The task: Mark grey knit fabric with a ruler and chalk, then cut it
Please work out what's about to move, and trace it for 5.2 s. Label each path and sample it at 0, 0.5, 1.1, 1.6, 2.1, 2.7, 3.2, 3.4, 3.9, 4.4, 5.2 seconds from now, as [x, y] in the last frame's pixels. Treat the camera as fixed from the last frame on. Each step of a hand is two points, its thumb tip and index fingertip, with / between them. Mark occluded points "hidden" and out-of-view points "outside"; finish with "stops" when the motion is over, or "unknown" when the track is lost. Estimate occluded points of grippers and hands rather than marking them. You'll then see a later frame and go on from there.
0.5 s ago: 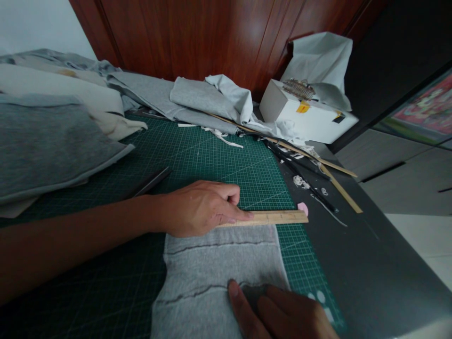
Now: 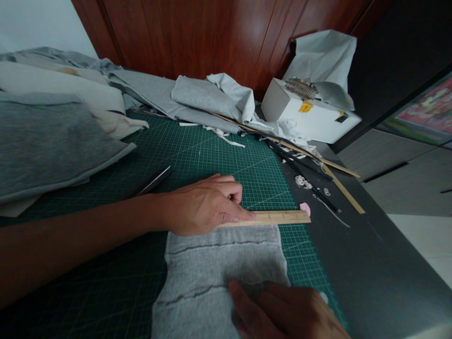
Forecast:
wooden ruler: [237, 220] [236, 221] [233, 222] [237, 225] [243, 223] [243, 223] [244, 224] [244, 223] [243, 221] [247, 223] [239, 221]
small pink tailor's chalk: hidden hidden [256, 240] [186, 242] [164, 247] [160, 244] [162, 245] [170, 245] [189, 242] [168, 245] [212, 239]
left hand: [238, 220]/[255, 225] [235, 221]/[255, 225] [238, 220]/[237, 223] [232, 228]/[227, 227] [240, 220]/[231, 223] [237, 219]/[227, 226] [238, 222]/[230, 226] [237, 223]/[230, 225] [235, 220]/[230, 224] [235, 219]/[227, 225] [235, 220]/[231, 224]

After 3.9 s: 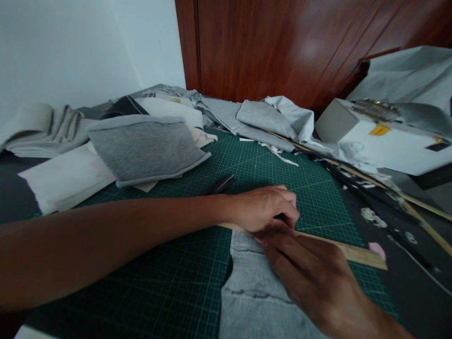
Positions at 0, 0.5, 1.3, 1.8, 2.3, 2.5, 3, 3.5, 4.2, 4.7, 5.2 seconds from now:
wooden ruler: [300, 236] [306, 239] [295, 236] [282, 233] [280, 232] [279, 231] [280, 231] [282, 233] [294, 195] [277, 190] [277, 190]
grey knit fabric piece with seams: [272, 301] [272, 301] [272, 301] [272, 301] [272, 301] [272, 301] [272, 301] [272, 301] [272, 318] [285, 306] [290, 312]
small pink tailor's chalk: [258, 239] [241, 236] [279, 242] [309, 245] [338, 251] [348, 254] [343, 261] [337, 270] hidden hidden hidden
left hand: [293, 233]/[285, 236] [294, 232]/[284, 235] [291, 232]/[288, 236] [293, 232]/[287, 233] [295, 231]/[291, 232] [295, 230]/[290, 233] [295, 230]/[291, 233] [297, 230]/[291, 232] [296, 202]/[303, 206] outside outside
right hand: [276, 259]/[263, 254] [251, 248]/[242, 253] [297, 255]/[281, 251] [328, 257]/[314, 260] [361, 263]/[343, 266] [371, 263]/[352, 266] [385, 259]/[361, 259] [350, 280]/[336, 273] [306, 310]/[289, 310] [306, 260]/[289, 261] [283, 246]/[292, 258]

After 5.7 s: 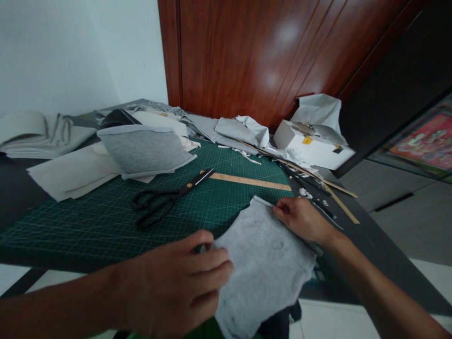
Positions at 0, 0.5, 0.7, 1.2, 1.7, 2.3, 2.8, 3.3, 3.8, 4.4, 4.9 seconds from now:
grey knit fabric piece with seams: [263, 264] [264, 270] [252, 259] [254, 253] [255, 247] [252, 242] [253, 238] [252, 239] [254, 236] stops
right hand: [274, 209]/[279, 220] [296, 236]/[298, 251] [301, 238]/[301, 251] [306, 240]/[307, 251] [305, 238]/[292, 228] [308, 238]/[297, 227] [310, 238]/[299, 228] [315, 236]/[303, 235] [314, 237]/[313, 252] [308, 223]/[307, 229] [303, 223]/[301, 230]

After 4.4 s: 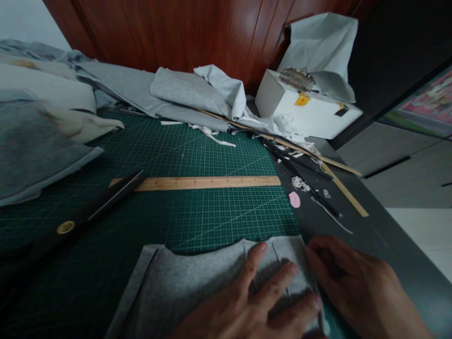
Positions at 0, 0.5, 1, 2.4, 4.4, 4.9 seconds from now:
wooden ruler: [199, 183] [199, 183] [198, 185] [235, 248] hidden hidden
grey knit fabric piece with seams: [220, 287] [221, 286] [226, 282] [227, 288] [216, 319] [214, 320]
left hand: outside/[326, 338] outside outside outside/[312, 335] outside outside
right hand: [309, 251]/[306, 256] [301, 257]/[297, 263] [226, 188]/[225, 175] [258, 257]/[274, 269] unknown

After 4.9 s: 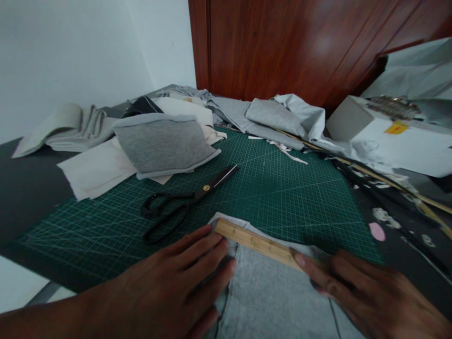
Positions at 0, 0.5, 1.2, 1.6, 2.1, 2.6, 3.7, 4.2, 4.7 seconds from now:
wooden ruler: hidden hidden [292, 255] [291, 252] [287, 247] [278, 244] [284, 249] [272, 238] [270, 242]
grey knit fabric piece with seams: [275, 297] [275, 296] [269, 297] [269, 297] [300, 319] [300, 319] [300, 319] [310, 317] [321, 315]
left hand: [211, 297]/[237, 271] [219, 311]/[237, 272] [220, 304]/[235, 268] [221, 303]/[236, 271] [310, 290]/[307, 294] [300, 276]/[321, 259] [317, 281]/[326, 265] unknown

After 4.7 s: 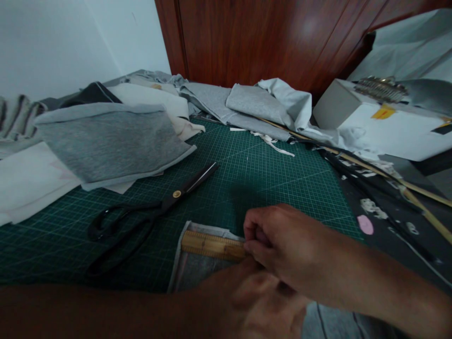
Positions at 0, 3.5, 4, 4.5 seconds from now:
wooden ruler: [254, 253] [279, 261] [267, 259] [264, 258]
grey knit fabric piece with seams: [311, 320] hidden hidden [208, 269]
right hand: [253, 241]/[255, 254] [318, 282]/[287, 259] [284, 282]/[260, 263] [285, 294]/[260, 270]

